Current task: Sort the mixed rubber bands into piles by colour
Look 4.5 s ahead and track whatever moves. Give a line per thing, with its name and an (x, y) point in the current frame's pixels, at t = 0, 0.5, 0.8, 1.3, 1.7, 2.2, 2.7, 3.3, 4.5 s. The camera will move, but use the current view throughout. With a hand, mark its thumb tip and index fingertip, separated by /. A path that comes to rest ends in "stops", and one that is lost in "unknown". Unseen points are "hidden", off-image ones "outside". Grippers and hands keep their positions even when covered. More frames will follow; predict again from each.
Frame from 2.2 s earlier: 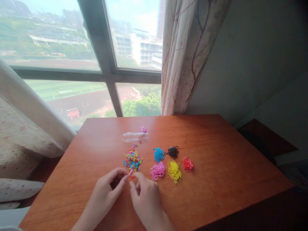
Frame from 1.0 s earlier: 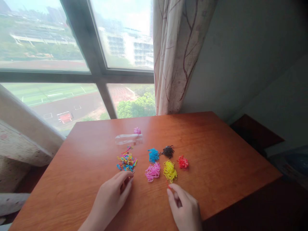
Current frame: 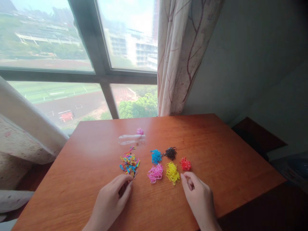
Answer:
blue rubber band: hidden hidden (122, 169) (121, 170) (122, 173) (142, 165) (153, 151) hidden hidden
left hand: (129, 183)/(132, 183) (119, 174)/(120, 167) (118, 172)/(119, 168) (118, 172)/(119, 173) (120, 174)/(119, 179) (139, 166)/(138, 170) (151, 150)/(150, 153) (125, 170)/(124, 175) (121, 179)/(124, 183)
right hand: (183, 177)/(183, 181) (154, 191)/(155, 199) (146, 196)/(147, 205) (146, 197)/(147, 207) (146, 199)/(146, 208) (146, 199)/(147, 208) (147, 199)/(146, 207) (145, 198)/(142, 202) (142, 179)/(138, 184)

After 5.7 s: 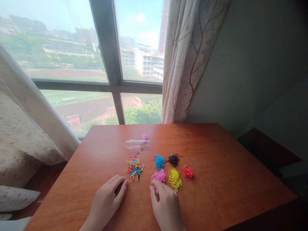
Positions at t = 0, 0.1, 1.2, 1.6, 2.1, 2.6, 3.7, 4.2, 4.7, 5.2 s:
yellow rubber band: hidden hidden hidden hidden (136, 180) (137, 179) (167, 175) (170, 169) hidden hidden
left hand: (127, 183)/(128, 187) (127, 183)/(129, 184) (136, 184)/(138, 184) (135, 183)/(137, 185) (134, 183)/(135, 186) (133, 183)/(135, 185) (162, 180)/(163, 183) (168, 170)/(170, 172) (124, 181)/(123, 183) (123, 185)/(125, 185)
right hand: (155, 185)/(151, 188) (149, 189)/(145, 192) (143, 194)/(139, 197) (144, 195)/(139, 199) (144, 196)/(140, 200) (144, 196)/(140, 201) (144, 201)/(138, 192) (144, 200)/(139, 199) (139, 193)/(135, 193) (139, 181)/(135, 184)

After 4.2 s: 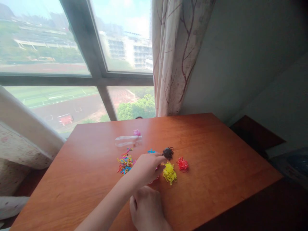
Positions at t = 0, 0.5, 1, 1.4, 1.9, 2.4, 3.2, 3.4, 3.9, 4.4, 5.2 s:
red rubber band: hidden hidden (127, 175) (141, 178) (187, 166) (184, 165) hidden hidden hidden hidden hidden
blue rubber band: hidden hidden hidden hidden hidden hidden (126, 171) (126, 171) (136, 163) (149, 152) hidden
left hand: (161, 166)/(163, 167) (113, 183)/(114, 185) (113, 187)/(116, 186) (114, 187)/(117, 187) (115, 188)/(118, 188) (116, 188)/(118, 188) (123, 175)/(124, 177) (122, 175)/(124, 176) (136, 160)/(137, 165) (148, 151)/(149, 153) (115, 168)/(117, 165)
right hand: (138, 198)/(132, 199) (131, 192)/(128, 192) (131, 179)/(128, 183) (142, 179)/(140, 185) (190, 166)/(189, 169) (186, 168)/(184, 168) (144, 196)/(140, 202) (144, 196)/(140, 203) (145, 197)/(141, 204) (144, 197)/(139, 202) (140, 194)/(135, 197)

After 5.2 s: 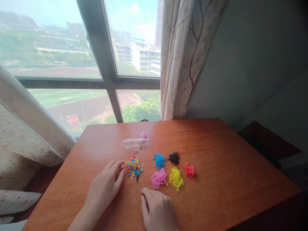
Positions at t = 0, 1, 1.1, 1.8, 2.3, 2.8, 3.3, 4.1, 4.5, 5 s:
blue rubber band: hidden (130, 175) (130, 175) (155, 158) hidden hidden hidden hidden hidden hidden
blue rubber band: hidden hidden hidden hidden hidden hidden hidden (134, 181) (135, 185) (137, 193)
left hand: (122, 169)/(124, 166) (124, 177)/(126, 180) (124, 177)/(126, 180) (151, 158)/(151, 160) (134, 162)/(135, 163) (121, 170)/(123, 170) (126, 178)/(131, 174) (125, 182)/(128, 183) (125, 181)/(128, 182) (125, 182)/(130, 180)
right hand: (147, 198)/(142, 200) (143, 196)/(136, 195) (143, 195)/(137, 195) (144, 197)/(137, 197) (145, 194)/(139, 197) (145, 175)/(140, 170) (142, 182)/(134, 175) (139, 187)/(135, 188) (140, 188)/(135, 194) (145, 192)/(141, 198)

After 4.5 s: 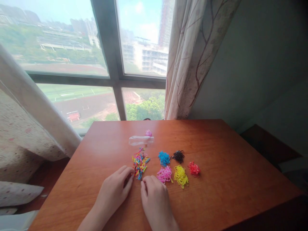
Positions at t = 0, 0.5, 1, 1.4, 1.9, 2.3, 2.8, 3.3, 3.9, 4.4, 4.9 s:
blue rubber band: (141, 180) (143, 188) (141, 180) (139, 177) (139, 176) (139, 176) (142, 167) (160, 153) hidden hidden hidden
black rubber band: hidden hidden (143, 183) (146, 184) (184, 155) (180, 154) hidden hidden hidden hidden hidden
left hand: (132, 176)/(135, 178) (132, 177)/(136, 176) (136, 183)/(142, 185) (135, 179)/(139, 180) (135, 179)/(138, 180) (135, 179)/(137, 180) (140, 170)/(140, 172) (157, 153)/(156, 156) (138, 158)/(138, 158) (132, 176)/(133, 177) (131, 176)/(133, 179)
right hand: (146, 184)/(142, 189) (151, 187)/(147, 193) (148, 182)/(143, 186) (153, 186)/(149, 191) (188, 156)/(186, 159) (184, 154)/(181, 158) (156, 192)/(152, 200) (144, 214)/(141, 216) (144, 205)/(143, 212) (148, 191)/(144, 193) (144, 175)/(141, 174)

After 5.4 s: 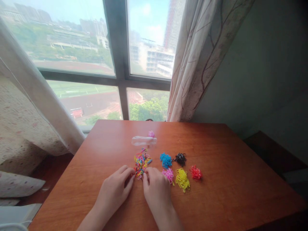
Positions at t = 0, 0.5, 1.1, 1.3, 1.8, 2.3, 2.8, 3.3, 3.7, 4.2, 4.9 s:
red rubber band: (144, 171) (144, 173) (200, 176) (202, 175) (200, 174) hidden hidden hidden hidden hidden hidden
black rubber band: hidden hidden hidden hidden hidden hidden hidden (141, 174) (142, 174) (177, 157) hidden
left hand: (132, 176)/(135, 179) (132, 176)/(135, 179) (133, 176)/(134, 177) (133, 175)/(134, 178) (134, 175)/(135, 176) (133, 176)/(135, 177) (136, 177)/(138, 177) (138, 176)/(140, 177) (140, 177)/(141, 178) (172, 160)/(174, 162) (158, 157)/(159, 158)
right hand: (149, 174)/(145, 177) (148, 175)/(145, 179) (204, 179)/(201, 178) (207, 178)/(204, 177) (205, 176)/(203, 175) (165, 191)/(161, 195) (160, 196)/(156, 202) stops

